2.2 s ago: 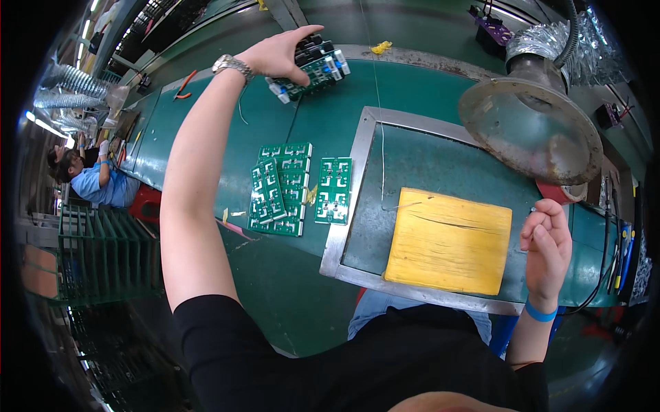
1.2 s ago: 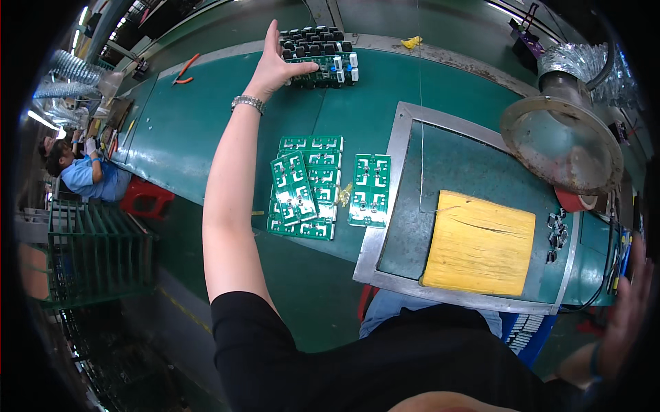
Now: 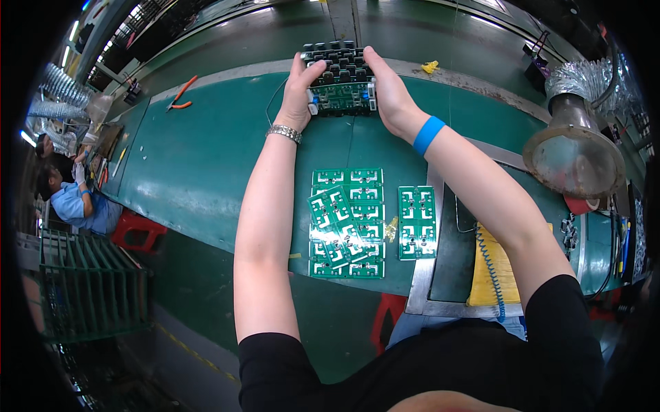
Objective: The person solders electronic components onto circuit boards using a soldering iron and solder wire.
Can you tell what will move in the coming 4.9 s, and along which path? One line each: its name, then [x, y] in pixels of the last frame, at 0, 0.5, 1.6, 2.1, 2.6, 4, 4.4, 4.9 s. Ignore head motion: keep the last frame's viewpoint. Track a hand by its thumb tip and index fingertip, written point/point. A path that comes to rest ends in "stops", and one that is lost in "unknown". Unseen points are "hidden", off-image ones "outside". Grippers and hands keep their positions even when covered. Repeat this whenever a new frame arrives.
green circuit board panel: [417, 222] [417, 222] [417, 222] [417, 222] [417, 222] [417, 222] [477, 269] [546, 261]
yellow taped pad: [497, 270] [497, 270] [497, 270] [497, 270] [497, 270] [497, 270] [497, 270] [500, 256]
left hand: [323, 64]/[312, 51] [305, 51]/[328, 53] [320, 99]/[302, 46] [325, 77]/[305, 51] [309, 68]/[293, 54] [271, 48]/[266, 46] [351, 180]/[343, 131] [470, 291]/[485, 242]
right hand: [366, 48]/[348, 56] [367, 50]/[354, 56] [333, 104]/[372, 62] [330, 75]/[362, 65] [447, 98]/[424, 81] [418, 247]/[411, 178] [476, 292]/[498, 223] [532, 288]/[565, 236]

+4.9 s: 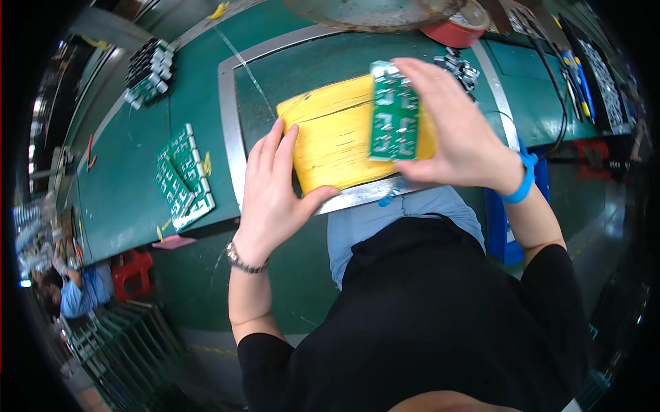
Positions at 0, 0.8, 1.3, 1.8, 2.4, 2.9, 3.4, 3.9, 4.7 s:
green circuit board panel: [394, 111] [383, 133] stops
yellow taped pad: [345, 134] [205, 123] [215, 108] [238, 108] stops
small black transistor: hidden hidden hidden hidden hidden [364, 100] [353, 105] stops
small black transistor: hidden [469, 101] [466, 99] [473, 95] [447, 115] [424, 111] [420, 93] [411, 93] [398, 100]
left hand: [323, 186]/[292, 128] [170, 163]/[159, 156] [190, 152]/[157, 156] [241, 173]/[199, 157] [394, 148]/[404, 127] [356, 109]/[357, 94] [346, 108]/[350, 96] [344, 113]/[350, 99] [343, 115]/[352, 101]
right hand: [408, 153]/[401, 66] [396, 166]/[384, 95] [467, 111]/[469, 87] [482, 101]/[476, 91] [458, 114]/[447, 108] [425, 118]/[423, 106] [430, 91]/[419, 81] [416, 98]/[408, 79] [404, 106]/[400, 91]

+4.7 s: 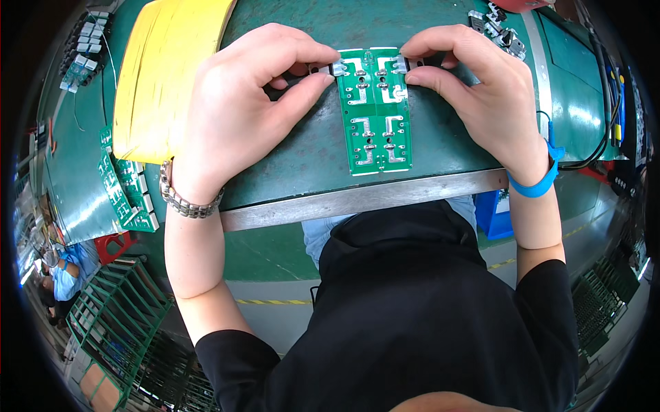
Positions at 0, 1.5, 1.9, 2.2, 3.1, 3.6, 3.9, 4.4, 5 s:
small black transistor: hidden [467, 46] [326, 65] [300, 99] [320, 91] [329, 89] stops
small black transistor: hidden [523, 73] [424, 88] [410, 89] stops
left hand: [315, 76]/[331, 56] [467, 48]/[467, 30] [320, 74]/[320, 42] [286, 119]/[284, 88] [313, 106]/[313, 86] [321, 101]/[327, 88] [323, 104]/[335, 95] [323, 106]/[334, 94] [455, 27]/[461, 5]
right hand: [415, 72]/[413, 49] [515, 79]/[533, 69] [433, 100]/[433, 78] [418, 96]/[420, 78] [420, 93]/[413, 74] [419, 93]/[413, 76] [417, 95]/[414, 79] [458, 88]/[458, 69] [514, 82]/[516, 77]

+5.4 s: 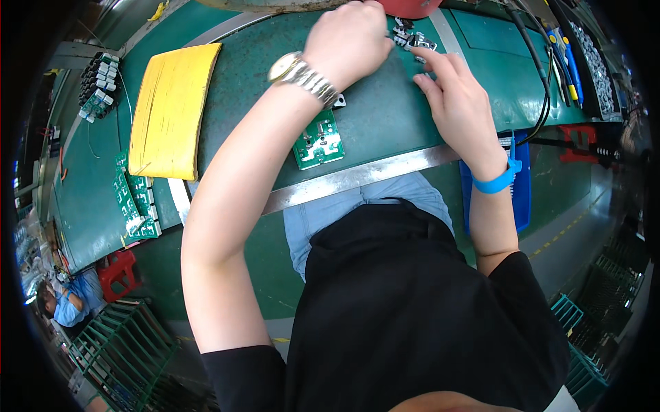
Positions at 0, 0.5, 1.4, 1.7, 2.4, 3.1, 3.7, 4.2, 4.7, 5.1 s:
small black transistor: [345, 60] [271, 110] [294, 136] [292, 136] [285, 139] stops
small black transistor: [426, 68] [381, 93] [342, 122] stops
small black transistor: hidden hidden hidden hidden hidden [380, 97] [273, 151] [297, 154] stops
small black transistor: hidden hidden hidden hidden [424, 55] [393, 92] [358, 137] [345, 141] stops
left hand: [385, 38]/[370, 28] [266, 117]/[262, 104] [291, 144]/[286, 133] [289, 143]/[286, 135] [286, 150]/[291, 123] [376, 110]/[372, 83] [278, 157]/[262, 139] [290, 164]/[290, 151] stops
right hand: [422, 80]/[422, 70] [395, 104]/[394, 86] [357, 124]/[349, 112] [356, 124]/[350, 112] [431, 65]/[434, 45] [392, 97]/[371, 96] [363, 124]/[359, 106] [357, 146]/[350, 132] stops

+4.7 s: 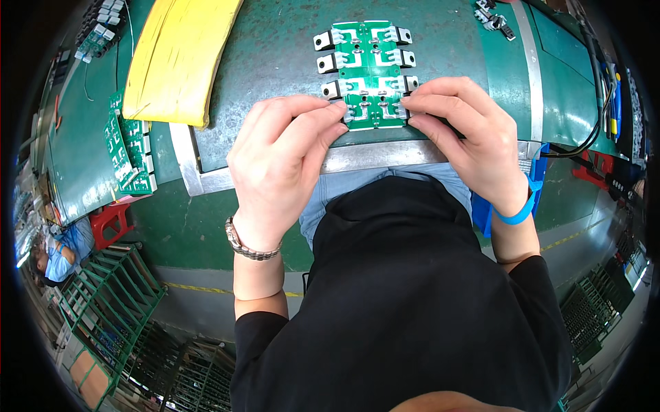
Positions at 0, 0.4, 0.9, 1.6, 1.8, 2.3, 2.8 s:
yellow taped pad: [177, 55] [177, 55] [177, 55] [177, 55] [186, 38] [182, 25] hidden
left hand: [329, 124]/[334, 109] [330, 124]/[333, 108] [330, 128]/[338, 111] [212, 97]/[152, 61] [208, 87]/[166, 53] [196, 69]/[173, 27] unknown
right hand: [419, 118]/[413, 102] [416, 119]/[413, 103] [418, 122]/[413, 104] [455, 105]/[459, 83] [466, 100]/[469, 79] [494, 86]/[495, 68] [511, 64]/[513, 39]

